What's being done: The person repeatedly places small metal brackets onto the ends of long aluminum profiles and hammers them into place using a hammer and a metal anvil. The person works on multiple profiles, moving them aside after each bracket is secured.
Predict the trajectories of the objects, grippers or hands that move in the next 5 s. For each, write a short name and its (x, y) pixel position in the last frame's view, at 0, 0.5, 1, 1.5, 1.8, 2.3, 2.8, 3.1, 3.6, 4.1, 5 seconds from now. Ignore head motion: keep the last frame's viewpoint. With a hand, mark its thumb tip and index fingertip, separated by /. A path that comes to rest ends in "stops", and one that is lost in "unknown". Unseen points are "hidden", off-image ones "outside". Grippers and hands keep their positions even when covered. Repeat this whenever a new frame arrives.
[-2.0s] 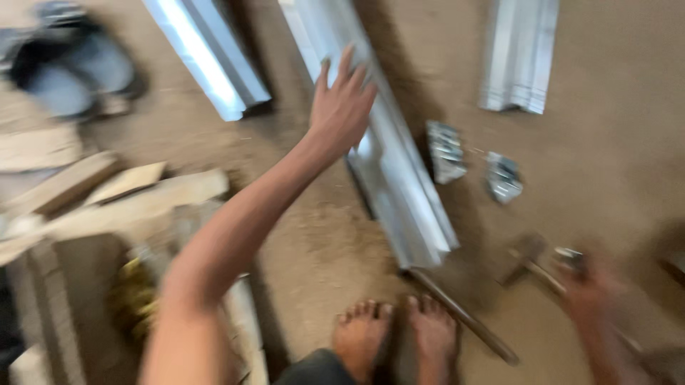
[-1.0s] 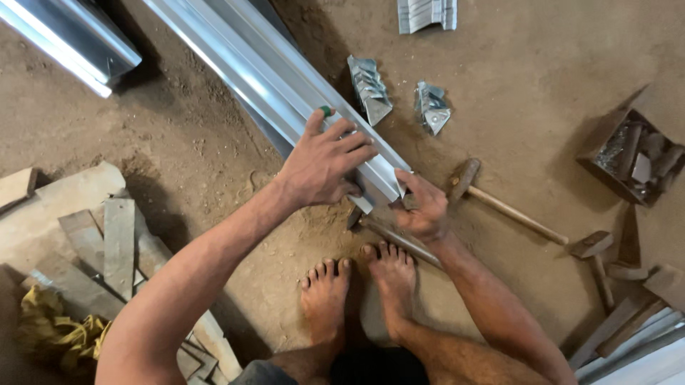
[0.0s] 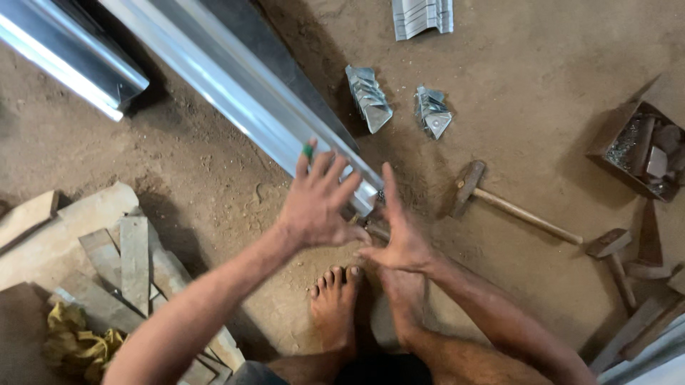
long ribbed aluminum profile: (244, 91) (264, 92) (269, 96) (270, 105) (270, 133) (277, 147) (284, 153) (284, 149) (263, 160) (274, 149) (273, 138)
dark-handled steel hammer: (377, 231) (408, 237) (401, 178) (408, 226) (392, 244) stops
hammer with light wooden handle: (514, 211) (514, 211) (514, 211) (514, 211) (514, 211) (514, 211) (514, 211) (514, 211) (514, 211) (499, 213) (391, 199)
small triangular metal bracket: hidden hidden hidden hidden hidden (327, 198) (327, 194) (327, 192) (306, 205) (320, 192) (322, 185)
left hand: (365, 235)/(351, 178) (336, 179)/(319, 146) (344, 179)/(321, 148) (344, 184)/(326, 157) (338, 211)/(330, 191) (343, 195)/(305, 152) (344, 194)/(302, 151) (344, 191)/(300, 148) (328, 204)/(284, 156) (337, 191)/(293, 146) (338, 185)/(297, 143)
right hand: (359, 252)/(394, 166) (405, 243)/(418, 230) (412, 175)/(410, 165) (420, 231)/(419, 217) (350, 211)/(346, 199) (365, 188)/(366, 179) (401, 188)/(396, 181) (401, 182)/(403, 176) (349, 183)/(346, 169) (507, 238)/(523, 222) (414, 226)/(418, 216)

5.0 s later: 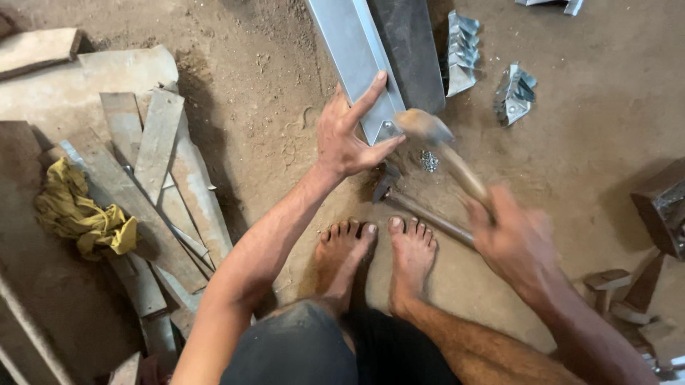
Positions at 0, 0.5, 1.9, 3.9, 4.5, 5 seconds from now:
long ribbed aluminum profile: (355, 59) (368, 66) (350, 46) (441, 59) (398, 29) (454, 96)
hammer with light wooden handle: (458, 169) (474, 199) (506, 221) (485, 194) (485, 194) (496, 230)
small triangular metal bracket: (386, 130) (392, 126) hidden hidden hidden (454, 120)
left hand: (400, 137)/(383, 73) (404, 136)/(387, 71) (385, 127)/(386, 79) (482, 40)/(449, 39) (397, 155)/(427, 74) (442, 136)/(472, 61)
right hand: (468, 204)/(473, 195) (475, 224)/(490, 211) (504, 242)/(519, 233) (450, 82)/(447, 69) (412, 119)/(409, 111) (488, 240)/(510, 230)

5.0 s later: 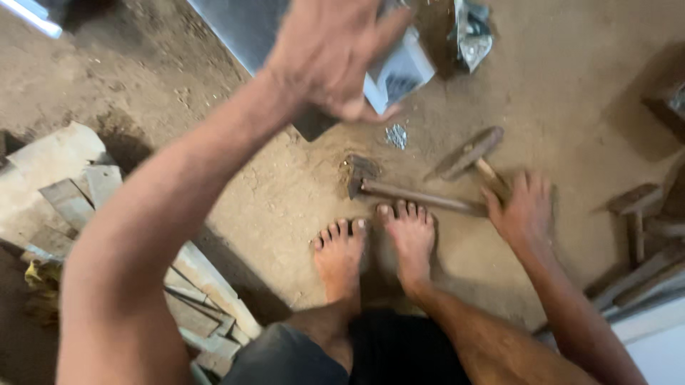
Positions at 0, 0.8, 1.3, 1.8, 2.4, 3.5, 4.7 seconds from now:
long ribbed aluminum profile: (391, 59) (353, 61) (351, 63) (340, 51) (314, 6) outside outside
dark-handled steel hammer: (415, 197) (415, 197) (415, 197) (415, 197) (415, 197) (420, 130) (379, 180)
hammer with light wooden handle: (492, 180) (464, 165) (448, 147) (586, 268) (448, 141) (529, 170) (529, 170)
small triangular metal bracket: (399, 86) (373, 97) (376, 93) (379, 89) (379, 94) hidden hidden
left hand: (391, 108)/(397, 10) (365, 114)/(373, 31) (367, 115)/(374, 32) (366, 113)/(376, 33) (363, 118)/(380, 38) outside/(301, 8) (113, 40)/(47, 16)
right hand: (489, 190)/(510, 173) (479, 198)/(488, 183) (474, 183)/(487, 180) (539, 236)/(543, 218) (459, 180)/(476, 180) (396, 137)/(410, 80) (374, 187)/(369, 156)

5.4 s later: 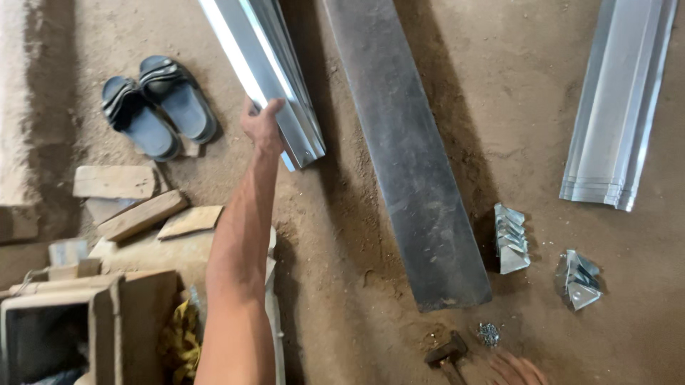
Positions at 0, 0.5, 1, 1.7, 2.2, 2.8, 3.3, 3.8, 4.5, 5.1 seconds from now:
long ribbed aluminum profile: (255, 59) (263, 38) (303, 145) stops
long ribbed aluminum profile: (619, 102) (619, 102) (619, 102) outside (432, 189) (426, 204) (441, 245) (434, 231) (428, 219) (432, 225)
small triangular metal bracket: hidden hidden hidden hidden hidden (536, 352) (536, 373) (514, 365) (515, 356) hidden
left hand: (279, 92)/(265, 80) (286, 51)/(263, 48) (405, 199)/(400, 167) (483, 352)/(506, 310) (433, 304)/(467, 257) (431, 309)/(477, 285) (451, 339)/(494, 308) (462, 344)/(501, 305) (464, 305)/(481, 301) (443, 327)/(482, 295)
right hand: (481, 365)/(484, 342) outside/(490, 353) (606, 236)/(649, 166) (616, 316)/(605, 287) (512, 376)/(519, 356) (549, 349)/(581, 330) outside/(544, 371) (502, 367)/(527, 338) (488, 356)/(512, 334) (458, 381)/(530, 321)

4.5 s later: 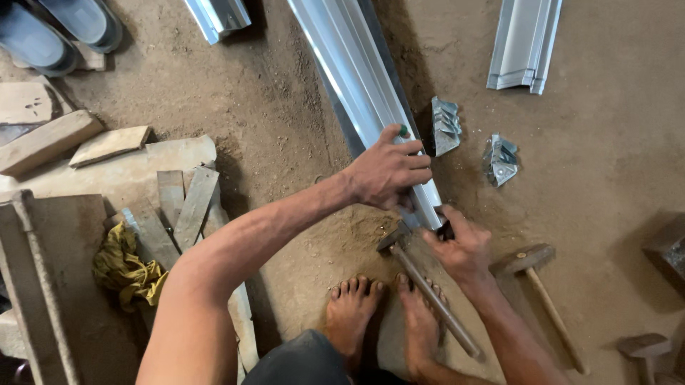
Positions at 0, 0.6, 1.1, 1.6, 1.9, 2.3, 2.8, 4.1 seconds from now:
long ribbed aluminum profile: (362, 96) (365, 100) (361, 97) (360, 99) (360, 100) (361, 105) (347, 120) (362, 149)
dark-handled steel hammer: (430, 294) (430, 294) (414, 266) (485, 253) (455, 203) (450, 208) (436, 271) (436, 271)
small triangular metal bracket: (443, 225) hidden hidden hidden hidden hidden hidden (389, 210)
left hand: (401, 190)/(415, 181) (384, 212)/(416, 175) (401, 215)/(394, 175) (396, 186)/(390, 151) (388, 191)/(389, 153) (398, 179)/(389, 151) (394, 235)/(389, 209) (400, 220)/(382, 168)
right hand: (423, 230)/(441, 207) (397, 249)/(454, 189) (402, 268)/(426, 243) (476, 262)/(482, 250) (456, 212)/(460, 202) (459, 206)/(459, 197) (416, 257)/(417, 232) (450, 218)/(450, 212)

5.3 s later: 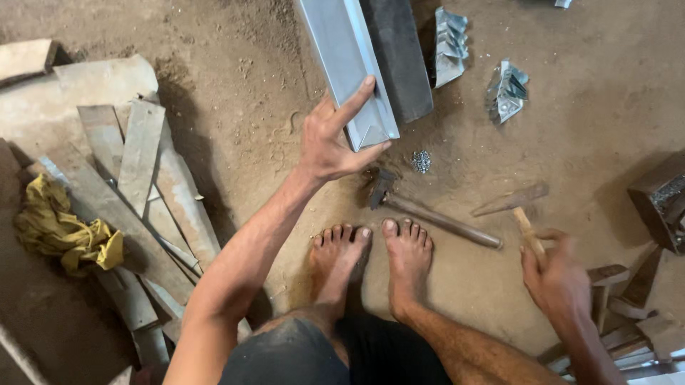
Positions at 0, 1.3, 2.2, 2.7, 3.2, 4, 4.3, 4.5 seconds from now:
long ribbed aluminum profile: (346, 66) (350, 70) (357, 65) (358, 56) (356, 55) (402, 77) (404, 57) (406, 61)
hammer with light wooden handle: (528, 230) (468, 220) (449, 183) (433, 165) (433, 165) (512, 224) stops
small triangular metal bracket: (374, 136) (374, 136) (379, 127) (383, 124) hidden hidden (408, 97) (406, 99)
left hand: (384, 144)/(373, 80) (383, 143)/(372, 81) (389, 136)/(377, 76) (393, 136)/(382, 77) (389, 137)/(378, 76) (374, 102)/(409, 45) (377, 78)/(397, 21) (378, 79)/(399, 19)
right hand: (521, 249)/(543, 236) (451, 208)/(464, 199) (452, 210)/(471, 197) (440, 196)/(451, 174) (436, 200)/(450, 184) (436, 161)/(433, 153) (433, 141)/(433, 136) (422, 123)/(426, 114)

